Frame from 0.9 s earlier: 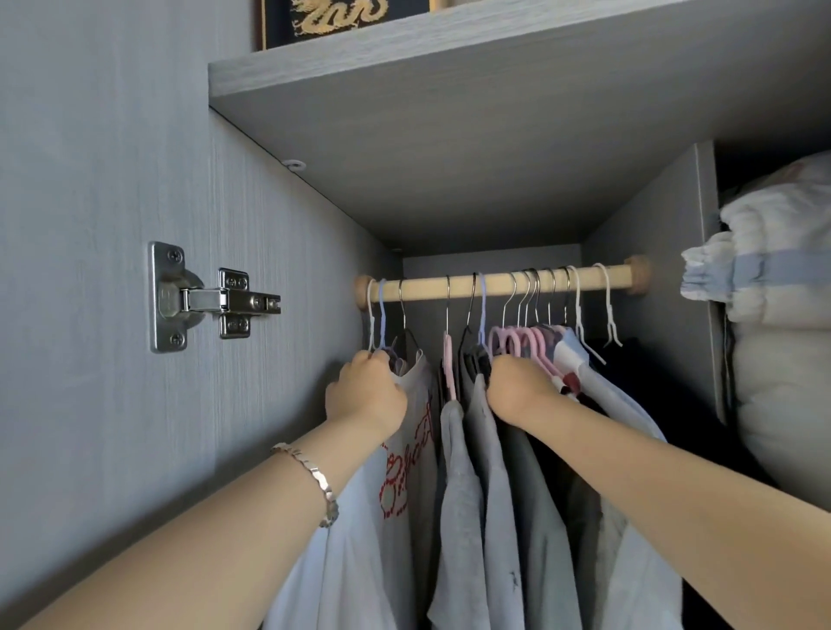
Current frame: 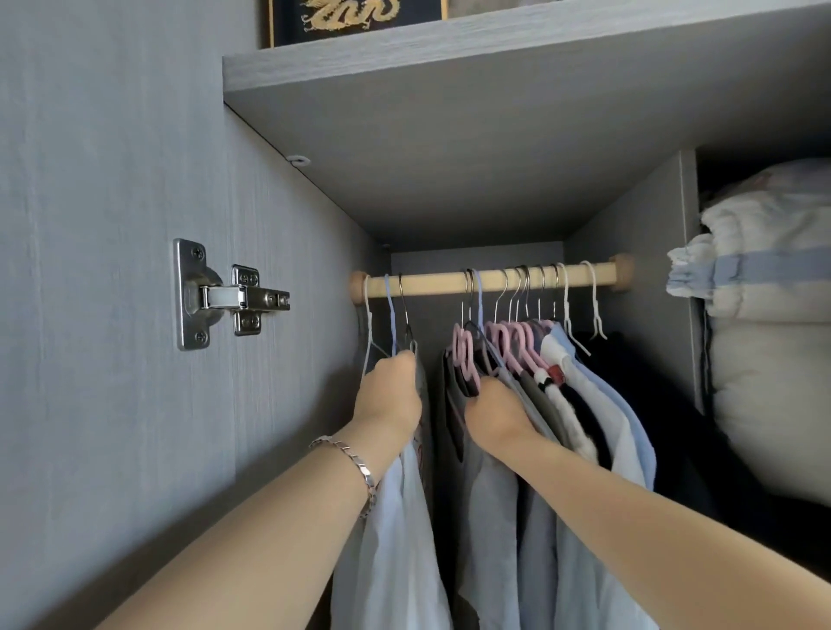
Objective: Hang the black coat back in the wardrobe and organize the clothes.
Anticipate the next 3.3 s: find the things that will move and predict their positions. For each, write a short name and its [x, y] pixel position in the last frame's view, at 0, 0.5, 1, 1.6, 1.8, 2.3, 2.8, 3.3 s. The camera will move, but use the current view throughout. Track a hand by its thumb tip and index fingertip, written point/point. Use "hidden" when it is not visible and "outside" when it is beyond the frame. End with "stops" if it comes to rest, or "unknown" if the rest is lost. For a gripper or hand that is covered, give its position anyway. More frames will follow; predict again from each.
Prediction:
grey wardrobe door: [110, 312] [110, 312] [110, 312] outside outside outside [438, 519] [407, 462]
bunch of white T-shirts on hangers: [387, 533] [382, 619] outside outside outside hidden hidden hidden
bunch of grey shirts on hangers: [506, 520] outside outside outside outside outside hidden hidden
left hand: [392, 385]/[409, 362] [428, 426]/[443, 412] unknown
right hand: [476, 402]/[469, 414] [539, 466]/[552, 501] unknown

